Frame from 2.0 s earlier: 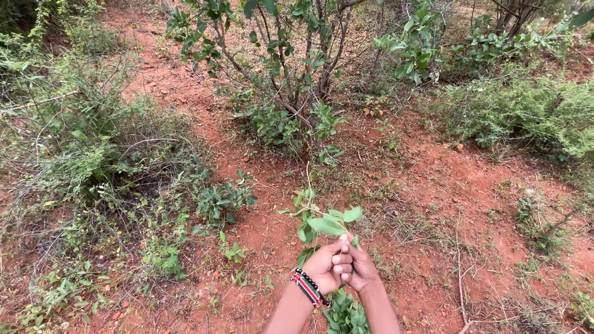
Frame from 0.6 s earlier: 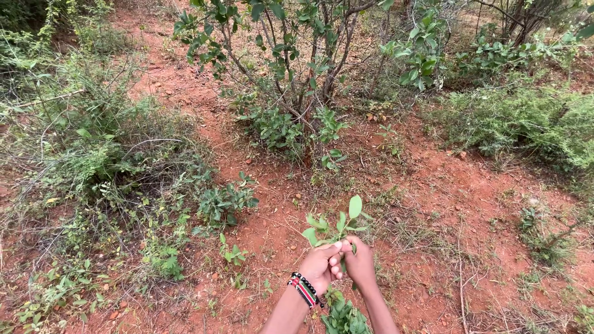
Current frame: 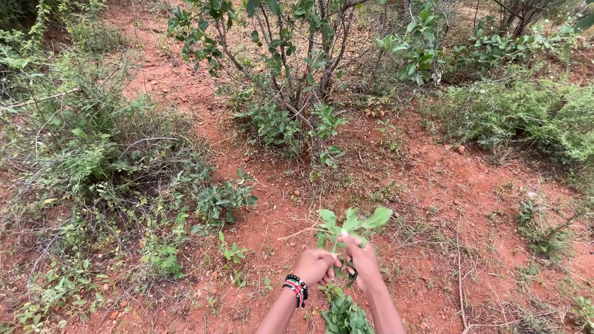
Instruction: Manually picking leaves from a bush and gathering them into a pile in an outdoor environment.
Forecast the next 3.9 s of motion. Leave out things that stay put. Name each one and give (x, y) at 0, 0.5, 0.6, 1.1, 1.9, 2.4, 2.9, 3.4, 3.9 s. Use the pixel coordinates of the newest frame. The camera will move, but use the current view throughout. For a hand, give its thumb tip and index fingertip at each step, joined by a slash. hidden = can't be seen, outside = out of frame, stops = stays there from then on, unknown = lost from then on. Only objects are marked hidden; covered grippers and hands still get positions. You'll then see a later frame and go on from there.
thin leafy twig: (336, 232) (302, 237) (302, 233) (303, 225) (310, 219) (313, 219) (316, 216) (305, 214) (311, 216)
handful of plucked green leaves: (351, 273) (349, 281) (348, 278) (342, 257) (347, 246) (340, 242) (335, 247) (341, 248) (347, 266)
left hand: (332, 257)/(337, 265) (336, 272)/(334, 271) (334, 266)/(333, 256) (319, 237)/(322, 241) (317, 235)/(320, 232) (322, 238)/(326, 239) (323, 238)/(323, 240) (315, 237)/(317, 233) (318, 236)/(319, 236)
right hand: (347, 237)/(340, 239) (332, 249)/(329, 251) (331, 247)/(329, 248) (324, 249)/(325, 249) (335, 240)/(336, 232) (329, 241)/(331, 229) (331, 242)/(332, 239) (332, 241)/(331, 242) (364, 236)/(355, 249)

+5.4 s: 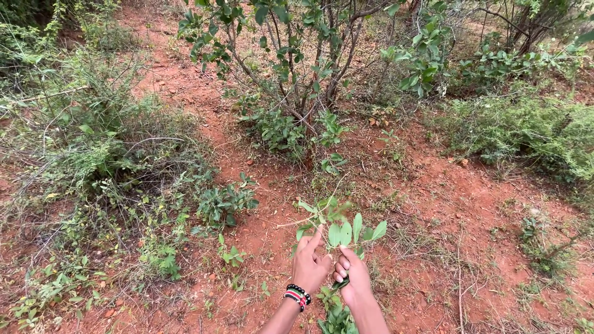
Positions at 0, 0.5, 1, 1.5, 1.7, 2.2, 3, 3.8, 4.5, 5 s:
thin leafy twig: (332, 226) (329, 223) (329, 224) (321, 223) (324, 222) (322, 223) (312, 232) (304, 226) (323, 232) (329, 236)
handful of plucked green leaves: (342, 280) (340, 281) (346, 265) (344, 262) (345, 262) (344, 262) (334, 265) (345, 267) (342, 267) (344, 272)
left hand: (326, 257)/(322, 226) (326, 249)/(325, 240) (332, 249)/(329, 241) (333, 251)/(331, 242) (334, 252)/(332, 241) (334, 253)/(331, 241) (324, 247)/(324, 249) (312, 241)/(312, 243) (322, 249)/(324, 252) (324, 257)/(325, 263)
right hand: (343, 247)/(345, 254) (339, 248)/(336, 239) (333, 252)/(338, 237) (334, 252)/(337, 240) (335, 253)/(335, 244) (334, 253)/(334, 247) (324, 256)/(326, 254) (334, 255)/(337, 268) (329, 255)/(338, 242) (333, 258)/(332, 262)

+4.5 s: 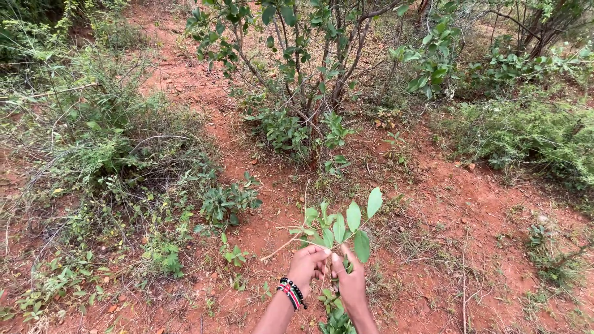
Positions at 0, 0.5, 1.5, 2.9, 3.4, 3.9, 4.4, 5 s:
thin leafy twig: (327, 234) (334, 238) (313, 243) (287, 237) (296, 240) stops
handful of plucked green leaves: (345, 269) (348, 275) (342, 269) (343, 278) (344, 282) stops
left hand: (326, 251)/(327, 254) (327, 259)/(329, 265) (324, 261)/(325, 263) (303, 255)/(303, 255) (307, 258)/(308, 258) (309, 260)/(310, 260) (310, 263)/(311, 263) (310, 257)/(312, 257)
right hand: (333, 257)/(342, 244) (337, 261)/(336, 264) (329, 260)/(327, 260) (343, 260)/(338, 262) (349, 256)/(344, 264) (346, 257)/(343, 260) (350, 256)/(346, 264) (353, 252)/(347, 261)

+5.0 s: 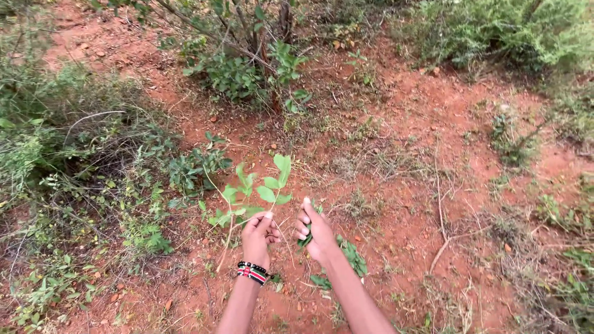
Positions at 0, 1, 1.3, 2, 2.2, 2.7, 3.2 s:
thin leafy twig: (253, 202) (281, 205) (279, 200) (284, 215) (289, 213) (293, 221) (288, 225)
handful of plucked green leaves: (308, 232) (311, 232) (308, 230) (304, 244) (307, 245) (315, 253) (312, 260)
left hand: (268, 215)/(271, 215) (292, 215)/(294, 214) (289, 210)/(290, 211) (292, 224)/(293, 225) (295, 224)/(296, 226) (298, 233)/(298, 234) (292, 237)/(292, 238)
right hand: (308, 200)/(304, 211) (316, 207)/(310, 212) (311, 206)/(305, 210) (311, 227)/(305, 229) (315, 229)/(310, 231) (329, 241)/(324, 240) (337, 251)/(331, 252)

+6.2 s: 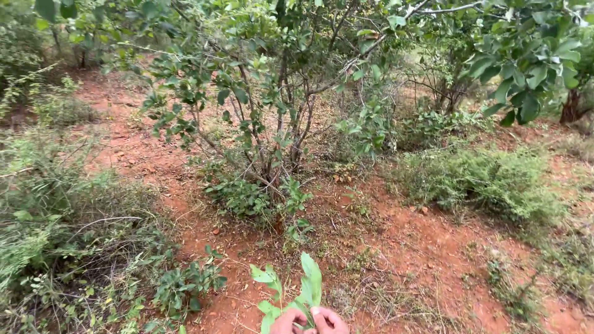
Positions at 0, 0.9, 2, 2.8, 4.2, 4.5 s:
thin leafy twig: (291, 299) (276, 291) (267, 319) (266, 320) (271, 317) (270, 308)
left hand: (313, 328)/(305, 318) (292, 311)/(290, 309) (282, 328)/(283, 328) (281, 329)/(283, 329) (276, 331)/(276, 330) (273, 327)/(273, 325)
right hand: (316, 309)/(315, 307) (300, 321)/(298, 306) outside outside outside outside

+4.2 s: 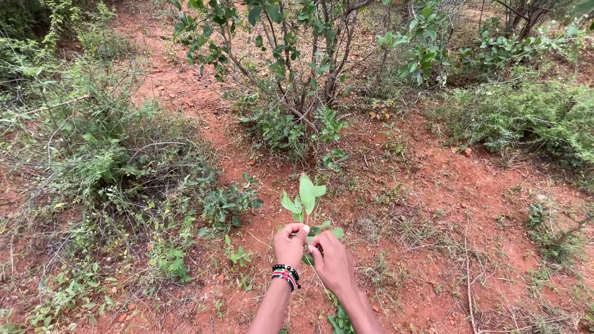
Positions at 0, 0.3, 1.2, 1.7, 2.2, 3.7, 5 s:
thin leafy twig: (303, 215) (302, 211) (307, 218) (310, 217) (312, 221) (303, 221) (299, 232)
small bunch of plucked green leaves: (315, 252) (321, 248) (326, 244) (324, 249) (321, 248) (314, 246) (326, 244)
left hand: (306, 229)/(306, 228) (304, 225)/(304, 224) (314, 232)/(315, 231) (314, 234)/(314, 233) (312, 234)/(313, 232) (300, 230)/(302, 231) (304, 240)/(304, 240)
right hand: (314, 247)/(316, 244) (327, 238)/(327, 237) (317, 238)/(319, 229) (316, 241)/(319, 238) (314, 242)/(318, 239) (306, 243)/(308, 240) (331, 230)/(328, 235)

